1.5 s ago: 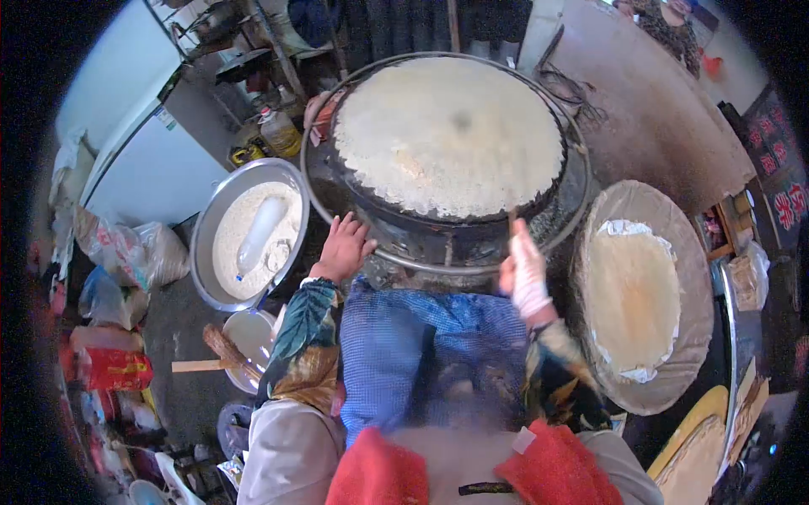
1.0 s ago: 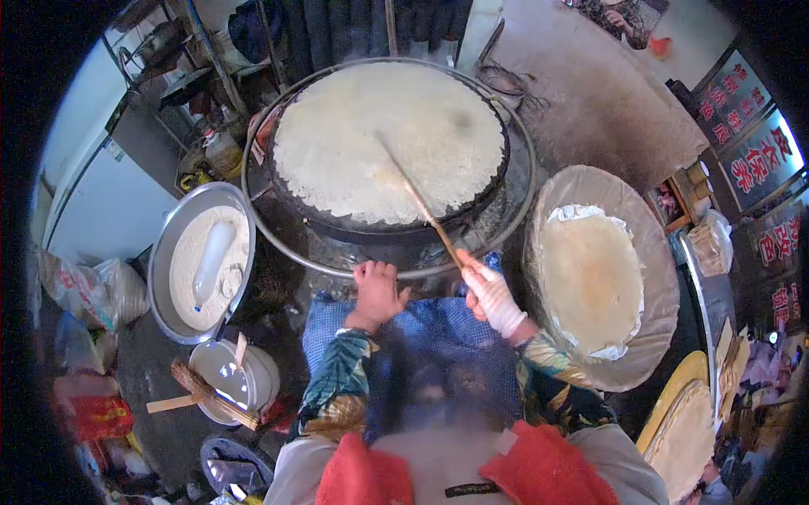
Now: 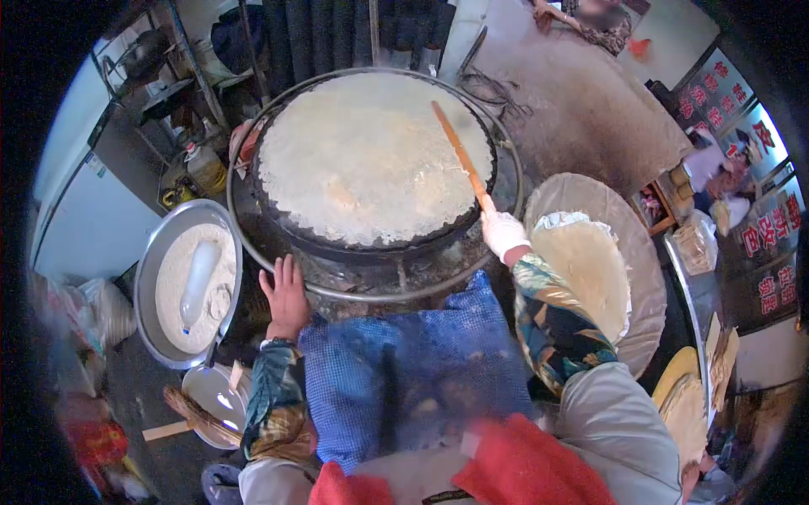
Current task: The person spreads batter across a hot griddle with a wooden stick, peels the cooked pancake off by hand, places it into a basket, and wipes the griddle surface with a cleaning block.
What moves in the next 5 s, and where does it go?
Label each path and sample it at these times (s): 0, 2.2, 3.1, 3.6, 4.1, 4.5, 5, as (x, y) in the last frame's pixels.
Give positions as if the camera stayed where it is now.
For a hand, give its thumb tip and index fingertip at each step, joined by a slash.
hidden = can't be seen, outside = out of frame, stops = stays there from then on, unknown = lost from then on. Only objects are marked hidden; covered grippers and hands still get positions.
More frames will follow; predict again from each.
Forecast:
long wooden spreading stick: (461, 154) (326, 274) hidden hidden (414, 331) (506, 252) (495, 258)
left hand: (301, 291)/(299, 268) (436, 394)/(441, 377) (250, 381)/(228, 357) unknown
right hand: (480, 216)/(482, 205) (427, 371)/(403, 353) (332, 417)/(339, 421) unknown

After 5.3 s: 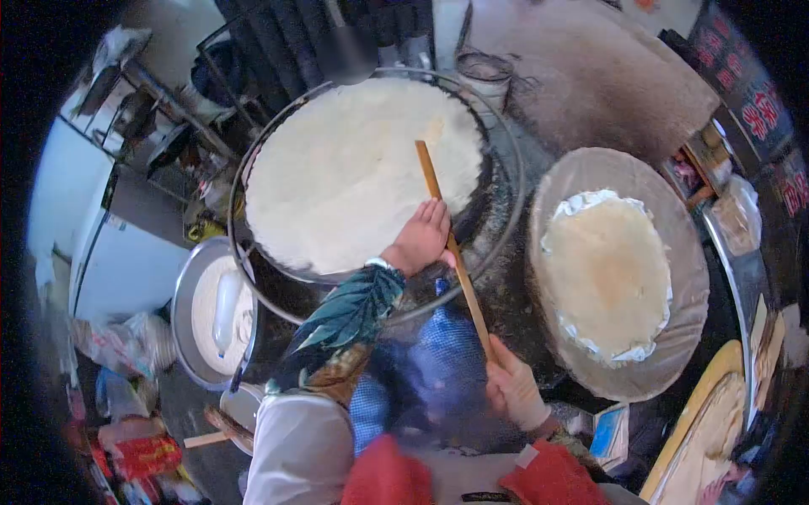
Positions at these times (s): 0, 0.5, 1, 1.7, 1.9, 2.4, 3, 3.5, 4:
long wooden spreading stick: (456, 252) (306, 267) (450, 278) (358, 297) (457, 284) (337, 284) (389, 287) (345, 274) (318, 288)
left hand: (456, 261)/(446, 207) (306, 268)/(282, 237) (447, 277)/(437, 223) (365, 315)/(328, 254) (453, 287)/(445, 229) (334, 281)/(306, 237) (392, 290)/(367, 245) (309, 319)/(292, 299) (381, 353)/(372, 326)
right hand: (495, 365)/(495, 340) (367, 328)/(360, 303) (473, 392)/(483, 362) (438, 396)/(435, 365) (479, 393)/(487, 365) (411, 354)/(406, 327) (461, 382)/(447, 360) (407, 351)/(404, 322) (399, 373)/(393, 342)

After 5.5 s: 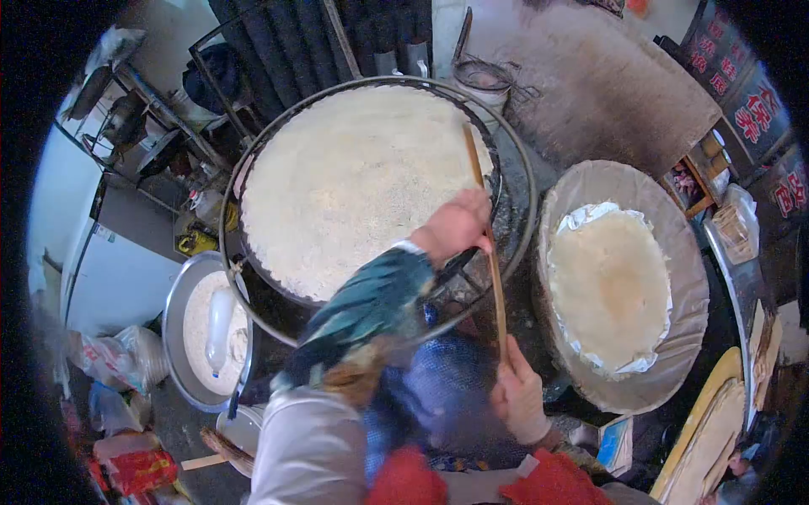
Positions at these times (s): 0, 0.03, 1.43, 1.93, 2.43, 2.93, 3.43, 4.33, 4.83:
long wooden spreading stick: (492, 249) (491, 251) (334, 305) (459, 262) (328, 256) (471, 283) (330, 306) (261, 354) (431, 317)
left hand: (489, 253)/(491, 202) (486, 247)/(486, 202) (331, 295)/(308, 267) (459, 254)/(456, 214) (325, 241)/(308, 221) (462, 290)/(453, 238) (326, 295)/(302, 264) (409, 371)/(393, 354) (436, 318)/(420, 262)
right hand: (500, 367)/(505, 341) (504, 359)/(507, 335) (406, 387)/(397, 360) (480, 368)/(486, 341) (386, 331)/(380, 307) (492, 406)/(497, 379) (397, 386)/(389, 358) (375, 430)/(367, 401) (473, 436)/(473, 407)

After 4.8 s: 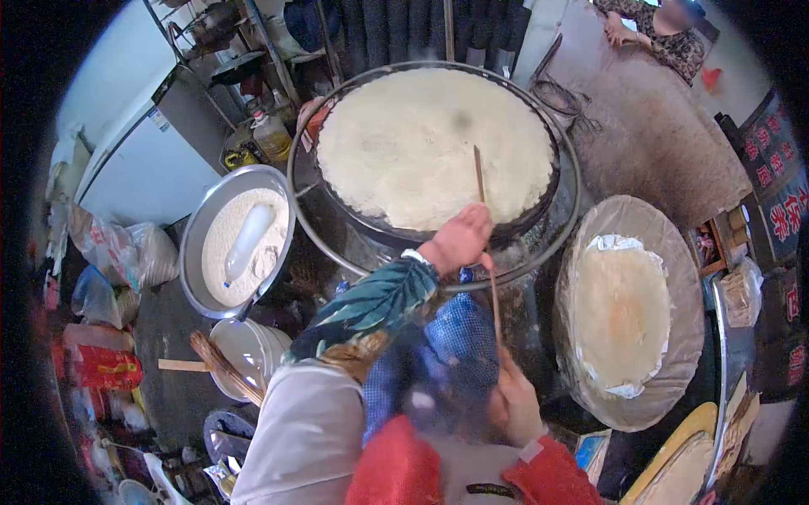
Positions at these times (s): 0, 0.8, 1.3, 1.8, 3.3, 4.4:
long wooden spreading stick: (490, 259) (507, 226) (404, 184) (512, 207) (451, 240) (311, 267)
left hand: (490, 265)/(490, 215) (495, 228)/(502, 179) (393, 177)/(384, 153) (501, 208)/(508, 167) (445, 238)/(437, 201) (413, 311)/(413, 314)
right hand: (502, 373)/(501, 353) (497, 335)/(503, 315) (443, 250)/(438, 238) (497, 320)/(505, 301) (485, 330)/(483, 313) (398, 313)/(392, 292)

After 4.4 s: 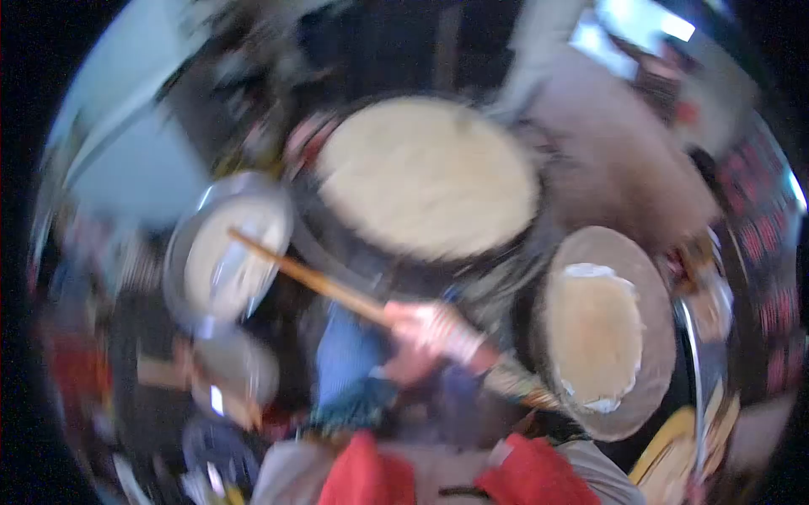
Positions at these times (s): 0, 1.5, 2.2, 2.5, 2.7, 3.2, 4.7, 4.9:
long wooden spreading stick: (316, 280) hidden hidden hidden hidden hidden (249, 419) (249, 419)
blue scraper: (566, 464) (566, 464) (566, 464) (566, 464) (565, 460) (535, 450) (453, 280) (444, 277)
left hand: (398, 332)/(398, 335) (282, 280)/(274, 270) (422, 302)/(424, 292) (345, 280)/(347, 270) (336, 213)/(333, 202) (327, 186)/(321, 176) (302, 244)/(298, 244) (342, 285)/(339, 286)
right hand: (399, 326)/(391, 308) (545, 461)/(574, 462) (524, 462)/(542, 458) (539, 469)/(562, 469) (561, 467)/(590, 468) (540, 470)/(546, 469) (444, 260)/(442, 251) (445, 259)/(444, 254)

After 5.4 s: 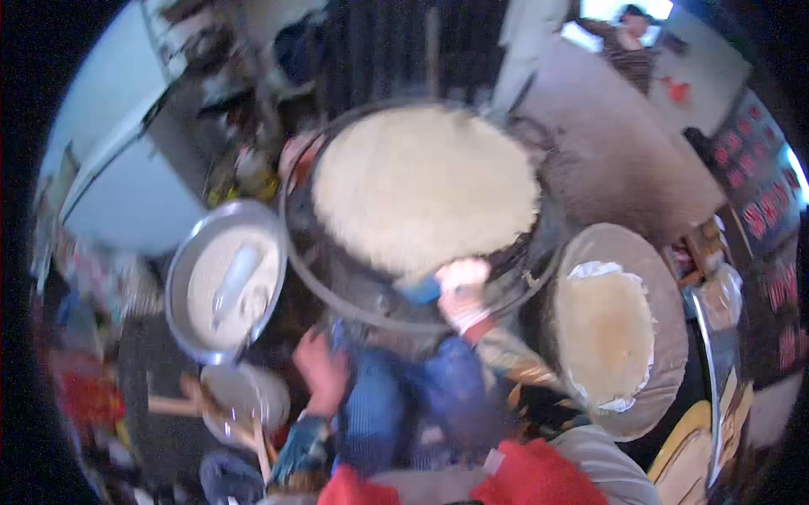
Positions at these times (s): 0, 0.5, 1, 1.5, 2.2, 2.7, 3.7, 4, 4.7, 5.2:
blue scraper: (423, 288) (423, 285) (415, 267) (380, 252) (357, 233) (345, 218) (351, 199) (354, 181) (473, 312) (549, 398)
large thin pancake: (425, 189) (434, 189) (416, 193) (401, 185) (391, 175) (401, 170) (410, 174) (422, 169) (427, 165) (452, 204)
left hand: (340, 354)/(327, 333) (298, 380)/(283, 370) (300, 382)/(287, 375) (251, 299)/(236, 284) (289, 240)/(291, 238) (436, 369)/(434, 349) (369, 363)/(359, 346) (370, 363)/(363, 349) (367, 362)/(362, 350) (378, 360)/(371, 346)
right hand: (444, 281)/(445, 278) (442, 273)/(443, 274) (430, 261)/(429, 259) (400, 264)/(389, 246) (376, 242)/(366, 225) (362, 228)/(358, 215) (364, 209)/(366, 202) (367, 187)/(368, 180) (418, 190)/(420, 183) (558, 422)/(563, 409)

